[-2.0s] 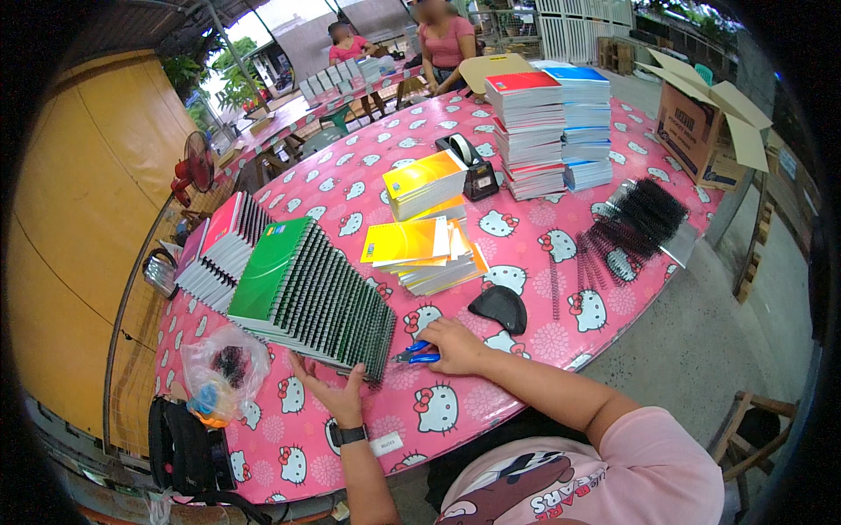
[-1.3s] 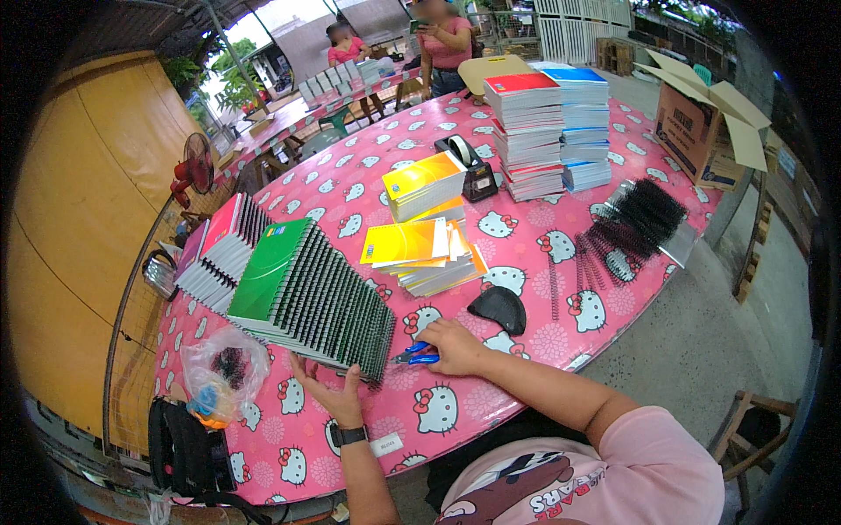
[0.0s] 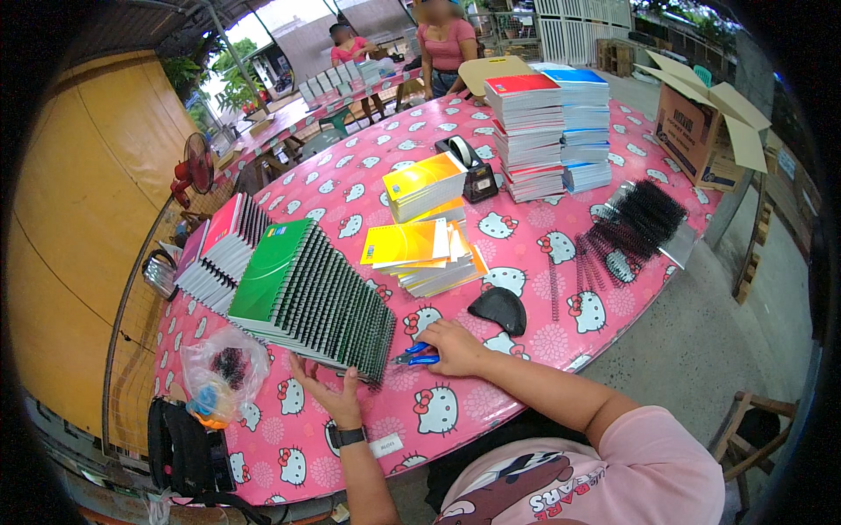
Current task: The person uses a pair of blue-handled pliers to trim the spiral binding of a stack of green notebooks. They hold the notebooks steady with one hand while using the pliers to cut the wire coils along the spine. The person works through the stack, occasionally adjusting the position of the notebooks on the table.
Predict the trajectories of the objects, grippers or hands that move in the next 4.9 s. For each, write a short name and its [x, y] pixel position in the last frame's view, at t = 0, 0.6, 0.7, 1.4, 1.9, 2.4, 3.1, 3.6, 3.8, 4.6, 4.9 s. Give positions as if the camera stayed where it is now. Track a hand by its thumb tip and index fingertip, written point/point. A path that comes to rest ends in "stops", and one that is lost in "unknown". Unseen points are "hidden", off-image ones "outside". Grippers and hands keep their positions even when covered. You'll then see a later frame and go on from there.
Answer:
blue-handled pliers: [417, 356] [418, 351] [420, 352] [404, 370] [404, 369] [407, 370] [407, 369] [404, 374] [406, 369] [403, 375] [432, 348]
black spiral wire offcut: hidden hidden hidden [377, 383] [374, 383] [374, 384] [373, 386] [372, 393] [374, 393] [376, 392] [354, 394]
left hand: [354, 369]/[291, 354] [354, 379]/[297, 370] [360, 381]/[307, 371] [382, 384]/[369, 378] [378, 386]/[366, 381] [379, 386]/[365, 382] [376, 388]/[361, 382] [384, 388]/[372, 384] [384, 388]/[373, 385] [384, 389]/[375, 385] [353, 390]/[347, 385]
right hand: [430, 366]/[421, 343] [432, 361]/[424, 341] [432, 361]/[425, 341] [426, 375]/[412, 354] [428, 373]/[415, 352] [430, 374]/[417, 354] [432, 376]/[424, 358] [427, 374]/[420, 362] [430, 367]/[422, 354] [424, 373]/[416, 360] [444, 352]/[441, 337]

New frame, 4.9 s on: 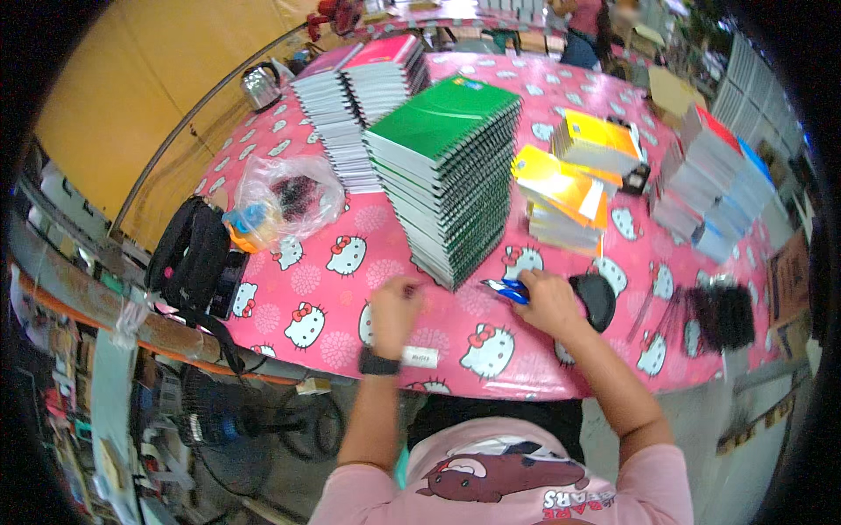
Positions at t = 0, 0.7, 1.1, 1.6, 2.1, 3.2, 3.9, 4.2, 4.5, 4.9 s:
blue-handled pliers: [509, 290] [536, 282] [523, 282] [516, 292] [496, 286] [504, 282] [506, 285] [507, 286] [508, 288] [510, 295]
left hand: [411, 286]/[407, 278] [407, 236]/[417, 223] [402, 265]/[412, 247] [412, 284]/[416, 252] [402, 279]/[400, 256] [401, 281]/[397, 260] [553, 179]/[528, 133] [544, 179]/[505, 144] [501, 164]/[509, 166] [487, 185]/[512, 190]
right hand: [517, 301]/[523, 286] [528, 294]/[538, 278] [520, 295]/[527, 275] [518, 308]/[522, 283] [505, 304]/[510, 281] [510, 299]/[517, 271] [511, 302]/[514, 272] [512, 304]/[513, 274] [512, 305]/[512, 275] [511, 310]/[513, 281]

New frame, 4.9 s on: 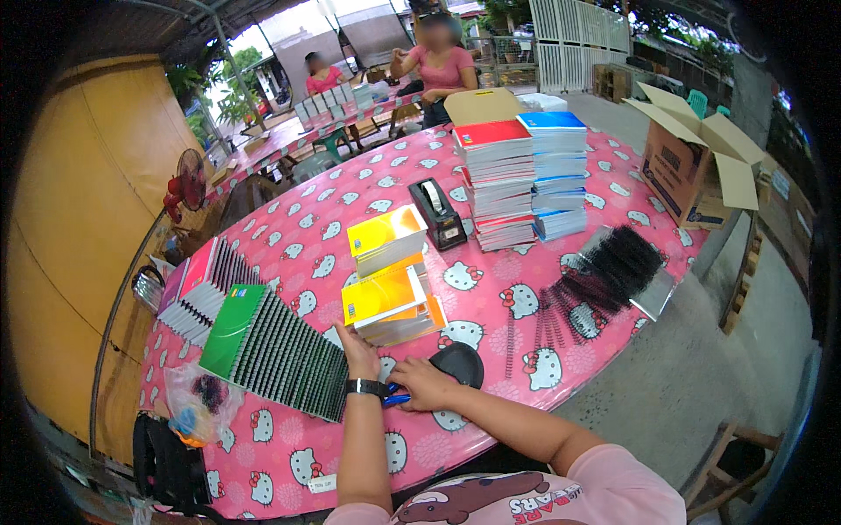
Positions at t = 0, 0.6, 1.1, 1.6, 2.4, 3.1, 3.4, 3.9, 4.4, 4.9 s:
blue-handled pliers: [396, 395] [400, 396] [420, 379] [446, 366] [441, 372] [430, 369] [437, 361] [434, 370] [447, 360] [430, 371]
bundle of yellow unbound notebooks: [382, 298] [404, 289] stops
left hand: [331, 321]/[359, 310] [356, 313]/[382, 307] [374, 322]/[383, 321] [382, 326]/[387, 322] [374, 322]/[386, 327] [374, 322]/[388, 328] [375, 322]/[387, 326] [378, 325]/[388, 323] stops
right hand: [404, 406]/[391, 384] [406, 407]/[395, 384] [425, 394]/[421, 369] [427, 376]/[432, 357] [426, 379]/[429, 363] [413, 368]/[421, 368] [418, 368]/[422, 358] [418, 374]/[419, 363] [431, 357]/[425, 360] [418, 378]/[415, 361]

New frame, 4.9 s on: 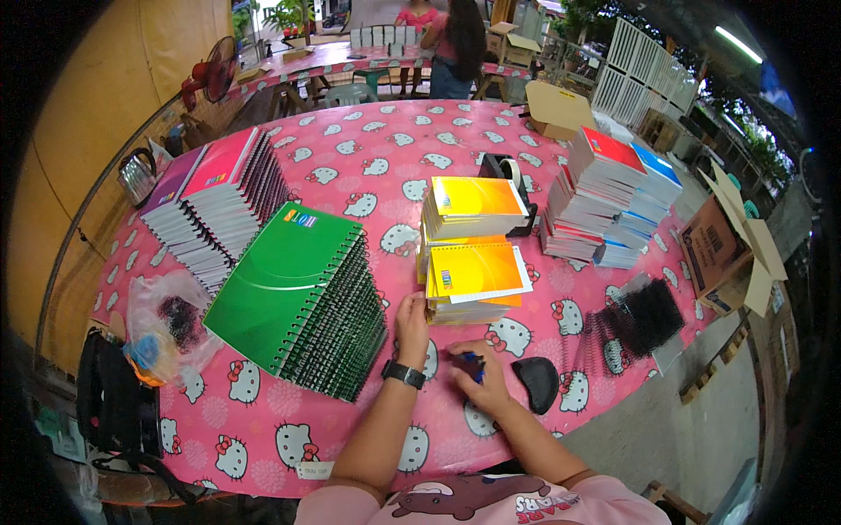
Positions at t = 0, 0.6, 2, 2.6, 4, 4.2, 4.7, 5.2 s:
blue-handled pliers: [470, 366] [494, 361] [483, 364] [476, 361] [486, 364] [487, 365] [492, 363] [468, 355]
right hand: [454, 370]/[456, 351] [468, 364]/[474, 354] [460, 363]/[465, 362] [457, 363]/[461, 347] [465, 357]/[472, 362] [464, 362]/[470, 363] [469, 360]/[476, 359] [446, 363]/[460, 342]

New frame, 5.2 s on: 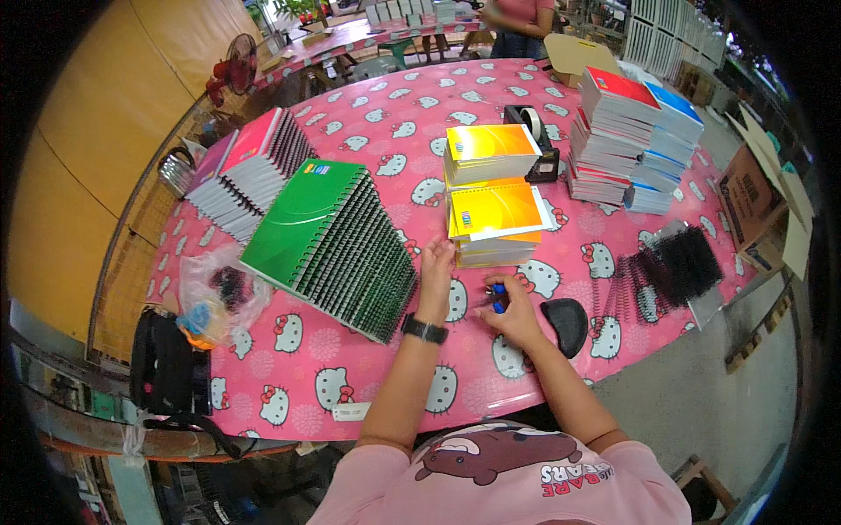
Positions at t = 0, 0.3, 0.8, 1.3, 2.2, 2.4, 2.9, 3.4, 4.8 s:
blue-handled pliers: [498, 298] [507, 320] [388, 296] [361, 305] [362, 317] [365, 317] [369, 322] [380, 329] [379, 330]
left hand: [445, 248]/[443, 237] [320, 356]/[321, 322] [331, 209]/[289, 139] [343, 237]/[322, 163] [345, 239]/[323, 161] unknown
right hand: [477, 305]/[491, 285] [496, 293]/[489, 298] [395, 324]/[377, 272] [367, 328]/[349, 287] [365, 337]/[349, 310] [374, 336]/[354, 296] [378, 342]/[359, 296] [377, 336]/[361, 321] [380, 348]/[364, 317]

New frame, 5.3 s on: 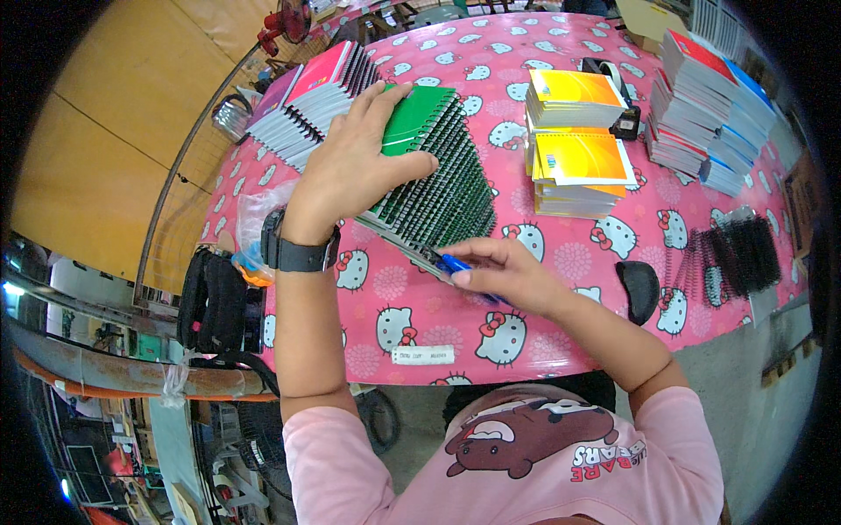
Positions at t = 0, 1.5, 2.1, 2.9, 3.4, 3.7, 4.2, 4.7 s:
blue-handled pliers: [459, 269] [471, 284] [473, 284] [472, 275] [472, 277] [548, 272] [563, 276] [563, 276]
left hand: [424, 163]/[403, 86] [426, 163]/[403, 87] [424, 161]/[401, 86] [423, 161]/[401, 85] [422, 159]/[399, 86] [424, 167]/[398, 92] [440, 94]/[415, 36] [450, 121]/[423, 120]
right hand: [462, 281]/[443, 254] [463, 299]/[451, 267] [467, 294]/[450, 273] [477, 295]/[462, 259] [473, 296]/[461, 276] [544, 289]/[539, 259] unknown

